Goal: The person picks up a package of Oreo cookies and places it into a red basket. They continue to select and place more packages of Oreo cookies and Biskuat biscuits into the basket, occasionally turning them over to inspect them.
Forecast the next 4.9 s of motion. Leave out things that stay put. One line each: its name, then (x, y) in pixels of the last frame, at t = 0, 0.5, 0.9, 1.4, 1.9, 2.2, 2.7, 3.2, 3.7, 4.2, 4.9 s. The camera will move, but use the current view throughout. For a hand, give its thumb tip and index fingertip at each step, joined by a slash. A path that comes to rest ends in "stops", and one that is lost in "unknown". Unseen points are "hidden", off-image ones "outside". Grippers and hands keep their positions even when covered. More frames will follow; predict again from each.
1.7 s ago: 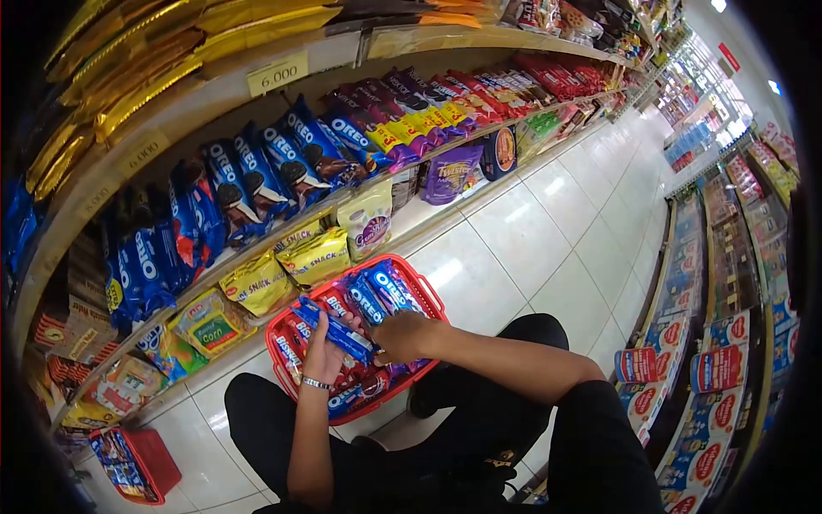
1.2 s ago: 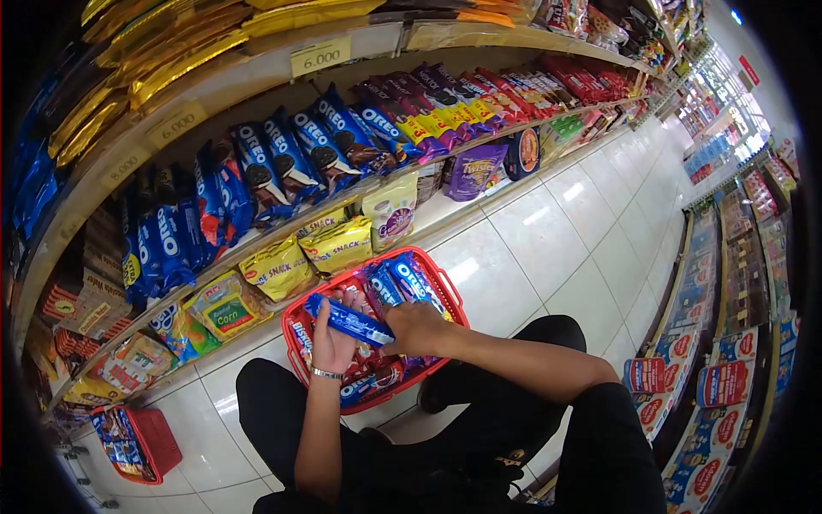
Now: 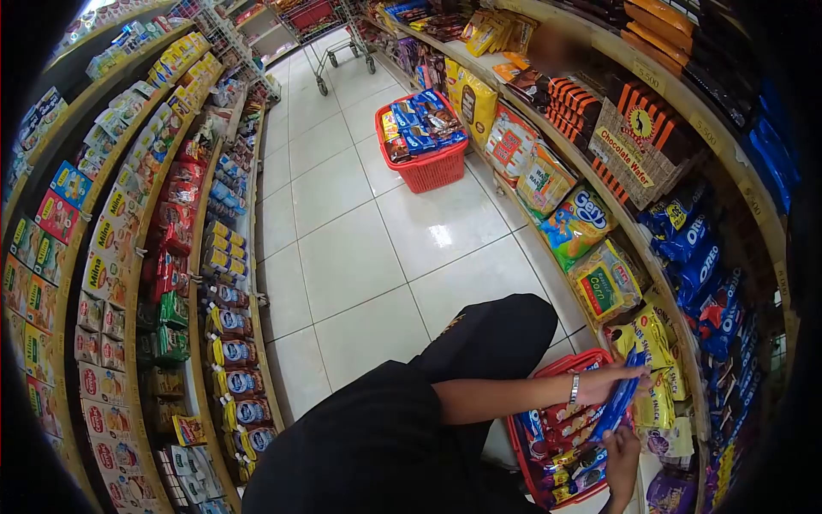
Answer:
blue Oreo pack: (619, 397) (618, 405) (626, 396) (636, 386) (627, 386) (621, 390) (618, 387) (624, 407) (620, 411) (635, 400) (627, 411)
left hand: (639, 367)/(650, 372) (640, 383)/(644, 388) (639, 384)/(642, 390) (638, 389)/(639, 383) (633, 373)/(635, 375) (630, 376)/(628, 388) (628, 374)/(631, 379) (638, 382)/(634, 393) (627, 379)/(616, 395) (628, 379)/(617, 388) (621, 391)/(608, 399)
right hand: (610, 432)/(611, 434) (603, 440)/(606, 440) (615, 432)/(620, 421) (629, 429)/(631, 420) (611, 432)/(625, 414) (590, 426)/(619, 404) (562, 436)/(575, 412) (595, 446)/(618, 427) (606, 436)/(636, 409) (639, 421)/(664, 404) (641, 423)/(654, 410)

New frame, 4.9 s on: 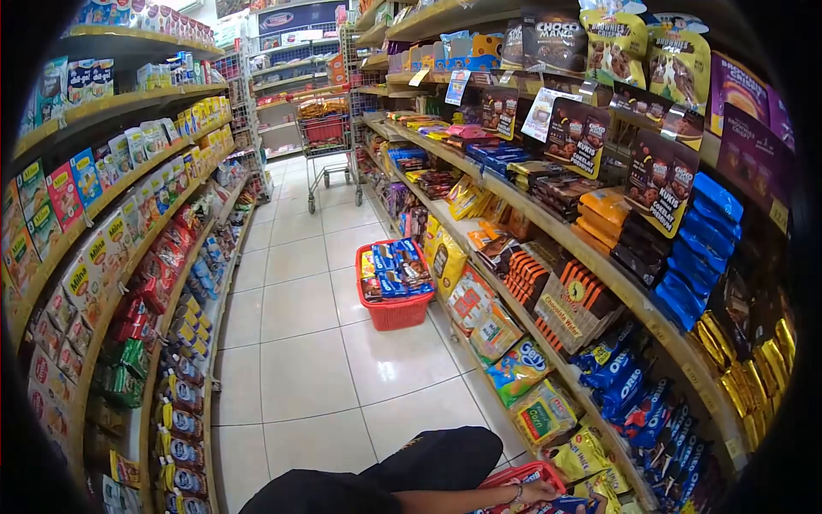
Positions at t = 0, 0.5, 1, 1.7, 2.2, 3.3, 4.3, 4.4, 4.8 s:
blue Oreo pack: (568, 505) (572, 506) (570, 506) outside outside (567, 513) (692, 505) (687, 502) (690, 489)
left hand: (561, 493)/(550, 501) (565, 495)/(568, 499) (566, 488)/(574, 489) (570, 497)/(572, 500) outside/(574, 505) (572, 485)/(575, 487) outside/(552, 513) stops
right hand: (581, 507)/(593, 497) outside/(594, 504) outside/(592, 507) outside outside outside unknown

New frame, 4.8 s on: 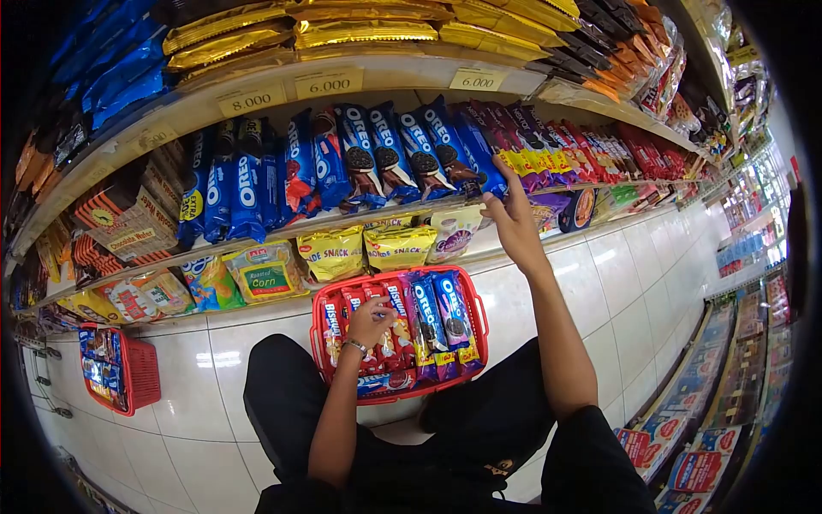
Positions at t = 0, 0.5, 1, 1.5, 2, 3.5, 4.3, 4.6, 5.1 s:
blue and white Oreo pack: (428, 312) (428, 312) (428, 312) (426, 312) (424, 305) (377, 288) (395, 278) (400, 266) (421, 270)
left hand: (394, 313)/(388, 299) (393, 312)/(388, 298) (395, 313)/(389, 301) (429, 327)/(409, 306) (442, 330)/(411, 309) (337, 288)/(341, 270) (342, 290)/(346, 289) (341, 284)/(345, 285) (366, 292)/(370, 291)
right hand: (489, 193)/(498, 164) (490, 189)/(507, 177) (491, 198)/(506, 173) (522, 227)/(529, 210) (454, 308)/(450, 289) (422, 296)/(417, 281) (436, 264)/(435, 259) (445, 247)/(445, 244) (466, 243)/(464, 244)

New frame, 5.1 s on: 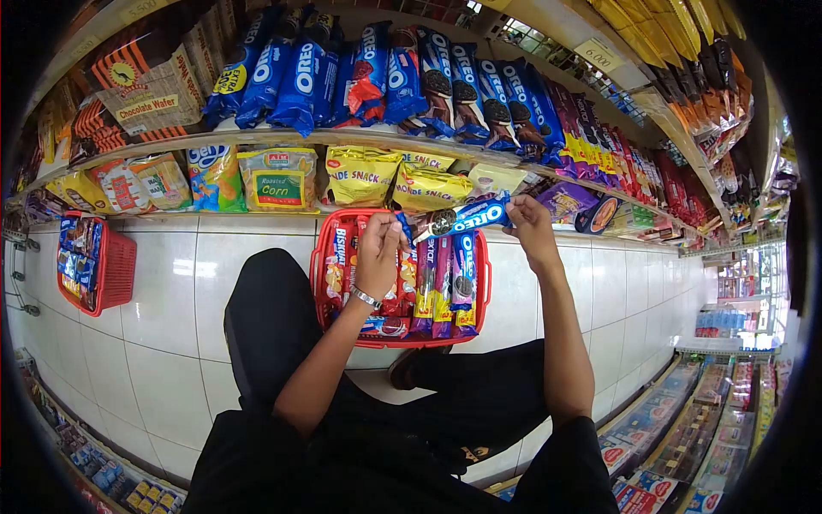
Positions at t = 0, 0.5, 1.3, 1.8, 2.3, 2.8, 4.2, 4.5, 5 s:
blue and white Oreo pack: (455, 218) (459, 228) (405, 223) (549, 116) (549, 108) stops
blue and pink Oreo pack: (464, 269) (464, 269) (464, 269) (464, 269) (464, 269) (464, 269) (463, 256) (456, 258) (436, 251)
left hand: (397, 224)/(400, 224) (421, 265)/(402, 223) (416, 257)/(415, 234) (399, 281)/(389, 253) (397, 277)/(389, 253) (395, 270)/(388, 252) (424, 329)/(410, 301) (440, 315)/(421, 282) (441, 250)/(427, 219)
right hand: (508, 205)/(504, 206) (487, 204)/(485, 203) (439, 278)/(435, 246) (571, 175)/(557, 161) (578, 138)/(576, 147) (561, 138)/(573, 139) (451, 277)/(477, 256) (459, 283)/(476, 256) (444, 281)/(460, 247)

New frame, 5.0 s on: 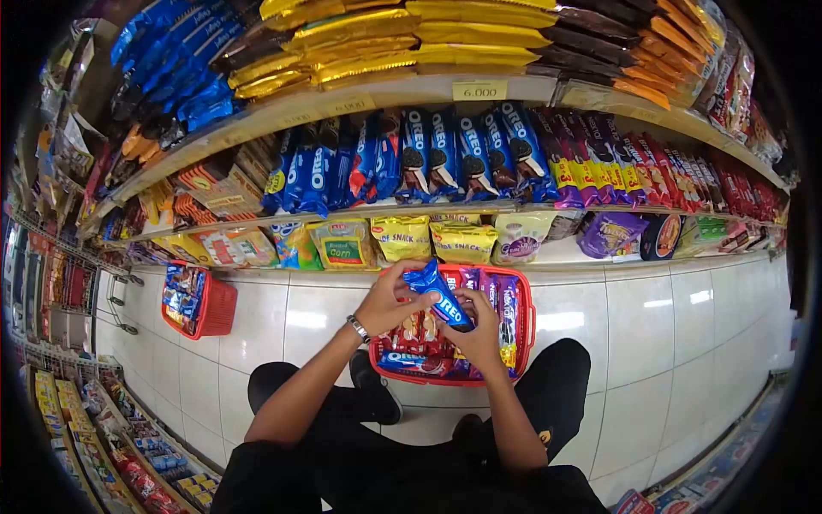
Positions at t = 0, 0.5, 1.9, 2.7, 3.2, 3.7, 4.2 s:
blue and pink Oreo pack: (441, 297) (458, 282) (445, 297) (443, 291) (448, 283) (448, 300) (449, 317)
left hand: (430, 295)/(425, 270) (410, 268)/(413, 260) (440, 298)/(433, 262) (449, 310)/(440, 268) (454, 314)/(446, 290) (447, 327)/(433, 297) (448, 326)/(431, 304)
right hand: (443, 321)/(457, 292) (491, 309)/(509, 278) (468, 319)/(481, 289) (441, 328)/(452, 301) (443, 326)/(455, 294) (431, 336)/(445, 307) (434, 343)/(443, 322)

